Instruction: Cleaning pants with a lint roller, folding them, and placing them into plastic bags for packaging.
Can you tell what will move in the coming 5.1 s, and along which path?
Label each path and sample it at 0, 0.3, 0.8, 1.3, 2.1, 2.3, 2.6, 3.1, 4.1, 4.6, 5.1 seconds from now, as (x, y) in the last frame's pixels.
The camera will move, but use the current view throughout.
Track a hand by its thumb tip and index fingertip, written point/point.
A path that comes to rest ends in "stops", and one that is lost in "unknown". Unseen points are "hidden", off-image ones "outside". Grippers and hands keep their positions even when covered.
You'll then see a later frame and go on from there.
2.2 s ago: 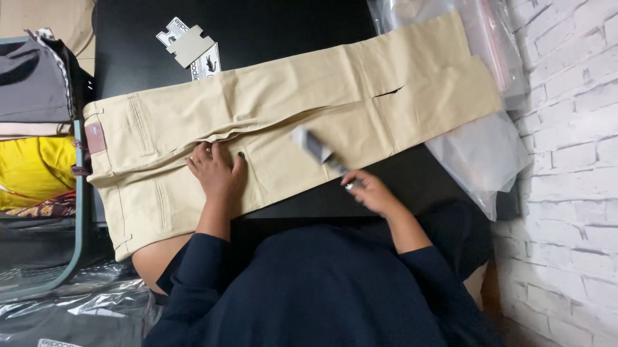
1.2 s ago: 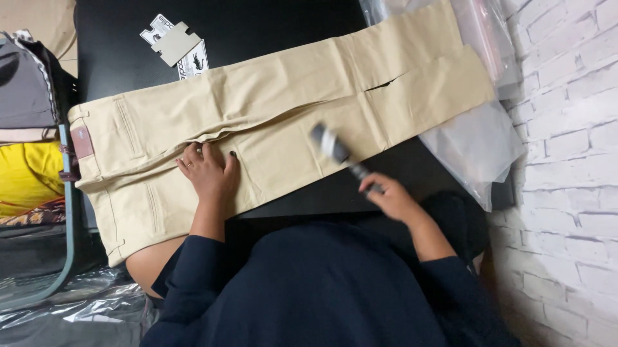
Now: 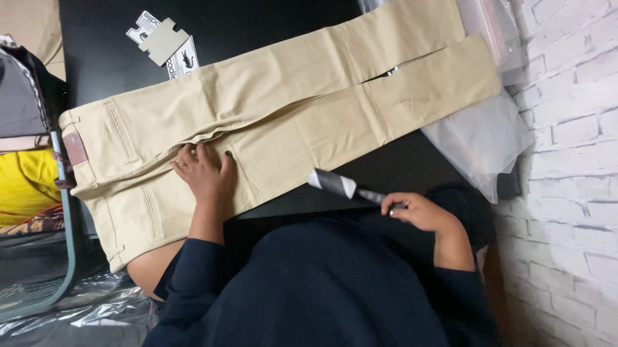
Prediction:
beige pants: (273, 113) (273, 113) (273, 113) (273, 113) (273, 113) (273, 113) (273, 113) (273, 113) (264, 81) (290, 132) (298, 132)
lint roller: (351, 190) (456, 122) (450, 114) (376, 132) (386, 95) (329, 48) (249, 1) (256, 1) stops
left hand: (227, 157)/(203, 146) (228, 156)/(205, 149) (228, 157)/(206, 148) (229, 157)/(204, 148) (228, 155)/(204, 143) (230, 153)/(206, 141) (234, 150)/(206, 138) (222, 148)/(201, 148) (78, 134)/(63, 130) (160, 210)/(158, 206) (160, 211)/(160, 210)
right hand: (389, 211)/(381, 208) (443, 170)/(442, 159) (437, 157)/(434, 141) (400, 171)/(393, 154) (370, 127)/(366, 109) (332, 40)/(329, 33) outside (311, 18)/outside (474, 37)/(467, 26) (460, 111)/(450, 96) (480, 96)/(474, 81)

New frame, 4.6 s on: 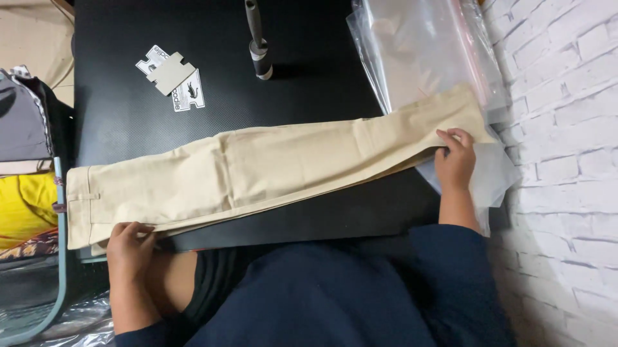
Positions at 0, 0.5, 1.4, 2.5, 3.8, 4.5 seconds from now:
lint roller: (258, 42) (258, 42) (258, 42) (258, 42) (258, 42) (381, 135)
left hand: (153, 236)/(151, 232) (153, 238)/(152, 237) (115, 217)/(86, 229) (236, 184)/(218, 156) (234, 179)/(212, 153) (220, 175)/(211, 154)
right hand: (448, 147)/(438, 132) (466, 133)/(459, 120) (469, 134)/(479, 130) (318, 157)/(322, 127) (271, 26)/(243, 37) (366, 166)/(365, 158)

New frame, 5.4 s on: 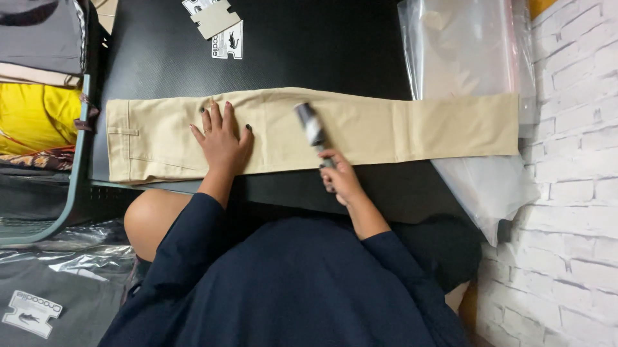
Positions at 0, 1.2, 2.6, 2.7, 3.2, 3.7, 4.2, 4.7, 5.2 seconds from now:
beige pants: (304, 135) (304, 135) (304, 135) (304, 135) (304, 135) (304, 135) (304, 135) (313, 132) (318, 134)
lint roller: (317, 141) (307, 148) (454, 166) (453, 164) (450, 158) (385, 153) (334, 187) (418, 108) (384, 41)
left hand: (247, 129)/(228, 104) (246, 130)/(230, 104) (248, 128)/(230, 102) (248, 127)/(230, 102) (247, 128)/(229, 102) (248, 129)/(230, 104) (221, 139)/(219, 119) (130, 129)/(120, 124) (134, 125)/(118, 123)
right hand: (322, 171)/(320, 155) (321, 178)/(316, 159) (427, 184)/(432, 178) (416, 187)/(426, 178) (428, 182)/(438, 176) (378, 191)/(384, 175) (358, 219)/(351, 212) (439, 99)/(435, 100) (385, 62)/(406, 35)

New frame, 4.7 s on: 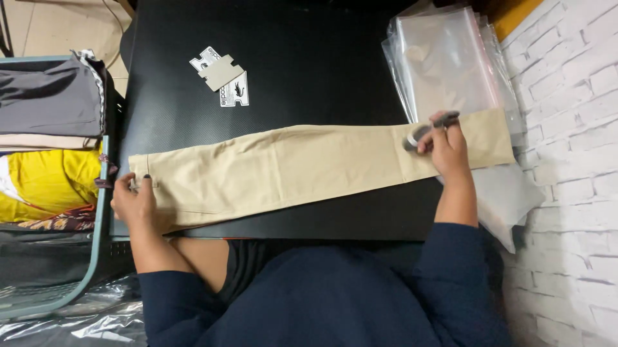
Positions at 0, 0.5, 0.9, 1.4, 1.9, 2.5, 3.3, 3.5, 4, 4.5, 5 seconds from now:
beige pants: (317, 162) (322, 163) (323, 164) (299, 164) (280, 167) (282, 168) (318, 168) stops
lint roller: (427, 132) (386, 77) (378, 82) (378, 82) (378, 82) (378, 82) (378, 82) (378, 82) (378, 82) (380, 76) (305, 175)
left hand: (145, 180)/(135, 177) (148, 177)/(132, 177) (143, 178)/(128, 179) (158, 167)/(142, 163) (180, 163)/(173, 159) (159, 163)/(153, 161) (246, 161)/(253, 155) (257, 171)/(253, 155) (259, 171)/(253, 157) (259, 175)/(249, 160) (278, 174)/(278, 148)
right hand: (436, 119)/(432, 121) (379, 92)/(395, 67) (478, 144)/(490, 158) (377, 147)/(388, 136) (350, 166)/(363, 138) (392, 173)/(398, 168) (256, 214)/(253, 177) (303, 177)/(307, 145) (327, 171)/(333, 139) (372, 71)/(387, 59) (323, 212)/(311, 194)

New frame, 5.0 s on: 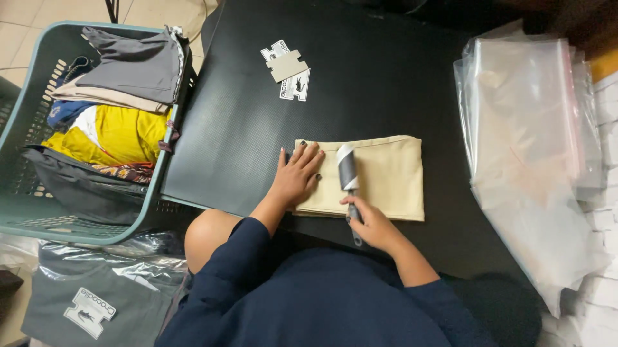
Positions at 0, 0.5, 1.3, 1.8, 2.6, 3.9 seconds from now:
lint roller: (349, 186) (367, 184) (396, 178) (360, 175) (394, 151) (361, 211)
left hand: (318, 177)/(324, 153) (318, 181)/(319, 154) (301, 173)/(306, 159) (295, 168)/(298, 148) (296, 166)/(297, 148) (298, 165)/(282, 140)
right hand: (353, 223)/(345, 203) (375, 210)/(366, 194) (395, 193)/(386, 171) (377, 198)/(362, 180) (400, 187)/(393, 168) (365, 244)/(354, 234)

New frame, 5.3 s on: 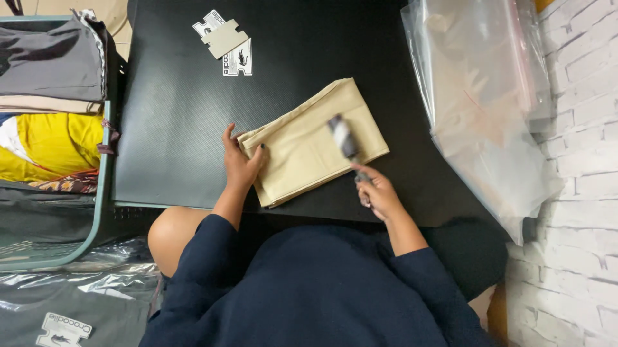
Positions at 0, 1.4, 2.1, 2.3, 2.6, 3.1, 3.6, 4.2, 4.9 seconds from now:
beige pants: (311, 143) (341, 152) (340, 151) (340, 151) (328, 147) stops
lint roller: (349, 151) (348, 152) (345, 148) (381, 109) (331, 150) (314, 161) (312, 168) (334, 184) (375, 146)
left hand: (261, 148)/(231, 124) (278, 163)/(278, 154) (292, 181)/(281, 160) (292, 181)/(280, 164) (275, 165)/(263, 150) (279, 167)/(264, 146) (263, 155)/(263, 139) stops
right hand: (358, 185)/(354, 165) (370, 184)/(361, 163) (372, 164)/(361, 150) (391, 141)/(390, 121) (358, 164)/(349, 151) (344, 174)/(334, 174) (337, 189)/(330, 183) (361, 206)/(355, 202) (388, 182)/(382, 169)

